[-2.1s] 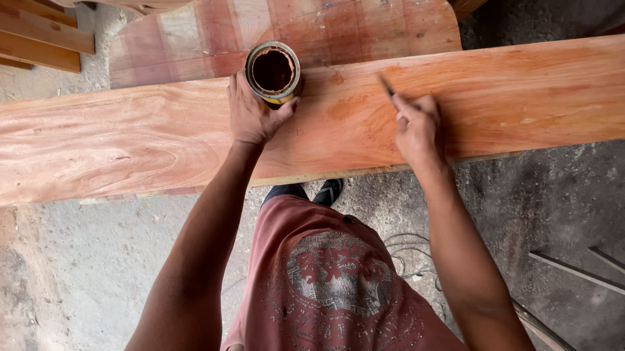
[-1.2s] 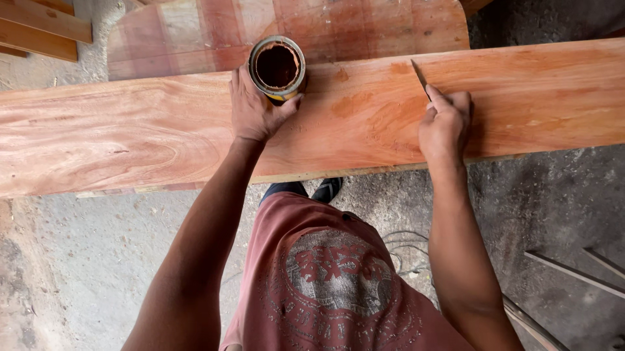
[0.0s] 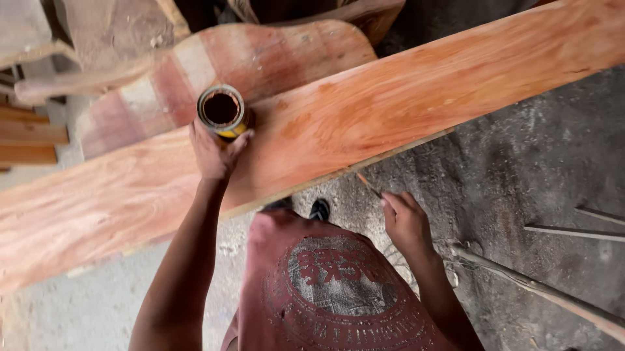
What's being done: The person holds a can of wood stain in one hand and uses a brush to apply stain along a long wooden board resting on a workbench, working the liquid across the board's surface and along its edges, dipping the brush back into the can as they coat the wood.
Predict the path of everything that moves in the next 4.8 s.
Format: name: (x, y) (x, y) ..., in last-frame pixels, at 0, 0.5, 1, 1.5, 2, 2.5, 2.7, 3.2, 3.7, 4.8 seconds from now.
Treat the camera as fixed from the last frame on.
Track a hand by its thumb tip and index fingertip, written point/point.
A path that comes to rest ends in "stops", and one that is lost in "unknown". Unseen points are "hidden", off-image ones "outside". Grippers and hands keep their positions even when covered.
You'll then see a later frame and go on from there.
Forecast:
open metal can of wood stain: (223, 111) (231, 114) (255, 157) (276, 171) (291, 173) (271, 165) (252, 170) (256, 170) stops
thin knife-like applicator with dark handle: (372, 188) (363, 213) (336, 183) (275, 170) (302, 168) (345, 183) (365, 189) (344, 158) (336, 163) (334, 151)
left hand: (253, 134)/(209, 109) (250, 139)/(208, 106) (259, 176)/(234, 132) (279, 198)/(263, 146) (284, 199)/(293, 147) (275, 189)/(260, 141) (268, 193)/(238, 146) (270, 193)/(242, 147) stops
right hand: (384, 202)/(385, 193) (376, 231)/(374, 217) (356, 206)/(354, 187) (287, 183)/(284, 163) (318, 170)/(325, 166) (356, 193)/(358, 180) (374, 201)/(374, 193) (353, 174)/(350, 159) (348, 180)/(342, 161) (342, 167)/(337, 150)

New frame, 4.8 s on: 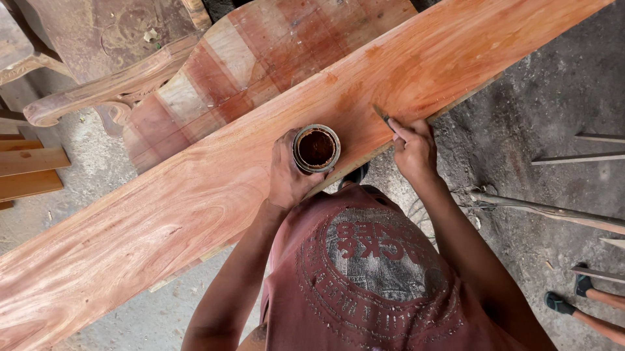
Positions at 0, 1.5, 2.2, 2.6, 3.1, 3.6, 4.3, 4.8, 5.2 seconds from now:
thin knife-like applicator with dark handle: (385, 117) (380, 129) (385, 110) (410, 117) (392, 129) (420, 115) (414, 126) (426, 116) (410, 80)
right hand: (396, 132)/(389, 115) (395, 142)/(386, 126) (393, 131)/(384, 113) (419, 137)/(416, 118) (407, 135)/(398, 120) (425, 134)/(419, 116) (424, 140)/(419, 124) (425, 135)/(419, 118) (416, 87)/(410, 71)

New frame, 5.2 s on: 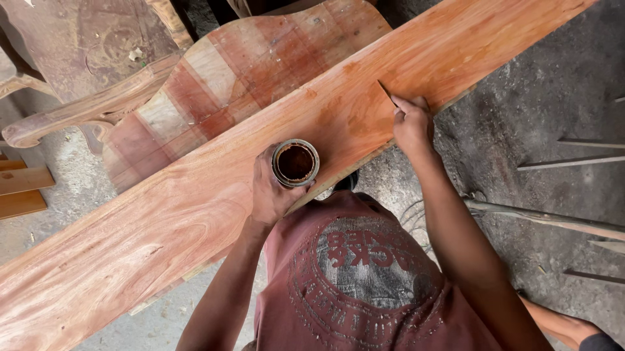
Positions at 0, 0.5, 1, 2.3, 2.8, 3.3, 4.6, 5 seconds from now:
open metal can of wood stain: (295, 163) (296, 163) (291, 165) (278, 165) (315, 158) (315, 164) (317, 162) (333, 156)
thin knife-like applicator with dark handle: (388, 94) (392, 110) (413, 124) (442, 160) (476, 140) (482, 75) (449, 100) (456, 104)
left hand: (312, 183)/(278, 144) (311, 183)/(279, 145) (310, 184)/(276, 145) (310, 183)/(256, 153) (338, 163)/(292, 152) (342, 162)/(297, 159) (344, 165)/(295, 160) (354, 164)/(310, 145)
right hand: (394, 100)/(387, 86) (399, 122)/(388, 104) (424, 138)/(413, 125) (452, 172)/(450, 162) (488, 152)/(481, 141) (491, 89)/(489, 77) (465, 111)/(458, 102) (476, 114)/(467, 102)

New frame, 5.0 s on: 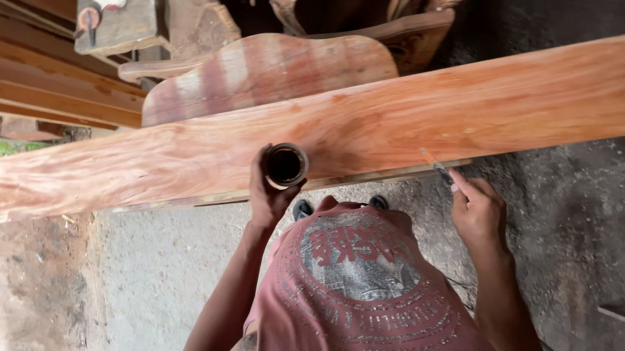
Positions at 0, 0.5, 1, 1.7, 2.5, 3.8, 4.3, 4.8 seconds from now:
open metal can of wood stain: (285, 165) (300, 163) (302, 161) (267, 161) stops
thin knife-like applicator with dark handle: (440, 171) (301, 162) (324, 166) (399, 184) (398, 174) (396, 167) (413, 167) (405, 166)
left hand: (303, 181)/(268, 146) (303, 185)/(290, 140) (304, 183)/(291, 137) (287, 180)/(249, 134) (291, 169)/(264, 134) stops
right hand: (457, 190)/(453, 174) (316, 173)/(310, 155) (345, 169)/(342, 164) (412, 201)/(411, 187) (405, 198)/(404, 181) (401, 193)/(402, 177) (419, 193)/(414, 178) (421, 188)/(415, 175)

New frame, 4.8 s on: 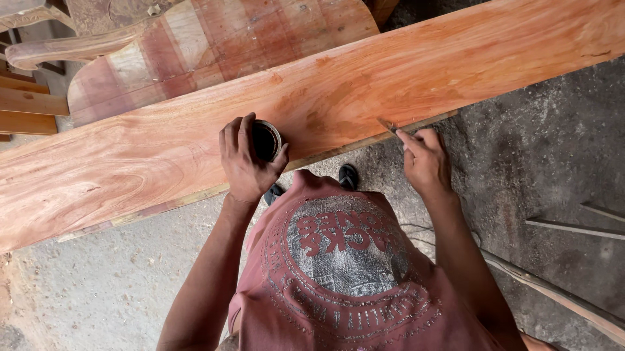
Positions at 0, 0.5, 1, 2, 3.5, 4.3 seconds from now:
open metal can of wood stain: (264, 141) (263, 141) (262, 142) (263, 142) (259, 142) (244, 147)
thin knife-like applicator with dark handle: (392, 128) (375, 137) (406, 129) (415, 129) (442, 104) (479, 139)
left hand: (285, 147)/(252, 113) (284, 147)/(250, 114) (284, 148)/(250, 113) (284, 147)/(249, 114) (281, 146)/(245, 113) (270, 156)/(215, 141)
right hand: (410, 147)/(403, 135) (390, 158)/(385, 143) (409, 155)/(407, 141) (416, 153)/(416, 138) (445, 120)/(445, 106) (481, 158)/(483, 144)

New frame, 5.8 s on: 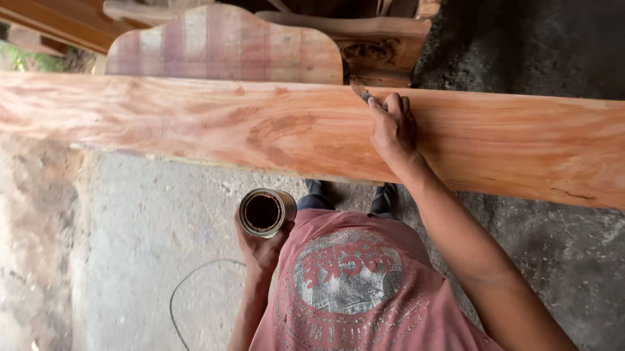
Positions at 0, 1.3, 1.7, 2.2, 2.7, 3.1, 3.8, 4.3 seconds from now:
open metal can of wood stain: (266, 212) (387, 126) (388, 127) (388, 128) (422, 150) (440, 152) (420, 140) (428, 142)
thin knife-like applicator with dark handle: (362, 94) (481, 134) (494, 137) (491, 138) (497, 173) (485, 172) (467, 171) (551, 173)
left hand: (289, 221)/(251, 201) (400, 147)/(378, 98) (402, 149)/(379, 102) (400, 149)/(380, 102) (421, 176)/(424, 119) (433, 171)/(448, 122) (433, 163)/(412, 117) (450, 148)/(433, 113)
right hand: (378, 113)/(371, 100) (489, 157)/(487, 144) (502, 161)/(499, 149) (491, 162)/(493, 148) (519, 203)/(517, 180) (447, 166)/(448, 160) (495, 191)/(494, 180) (556, 194)/(560, 182)

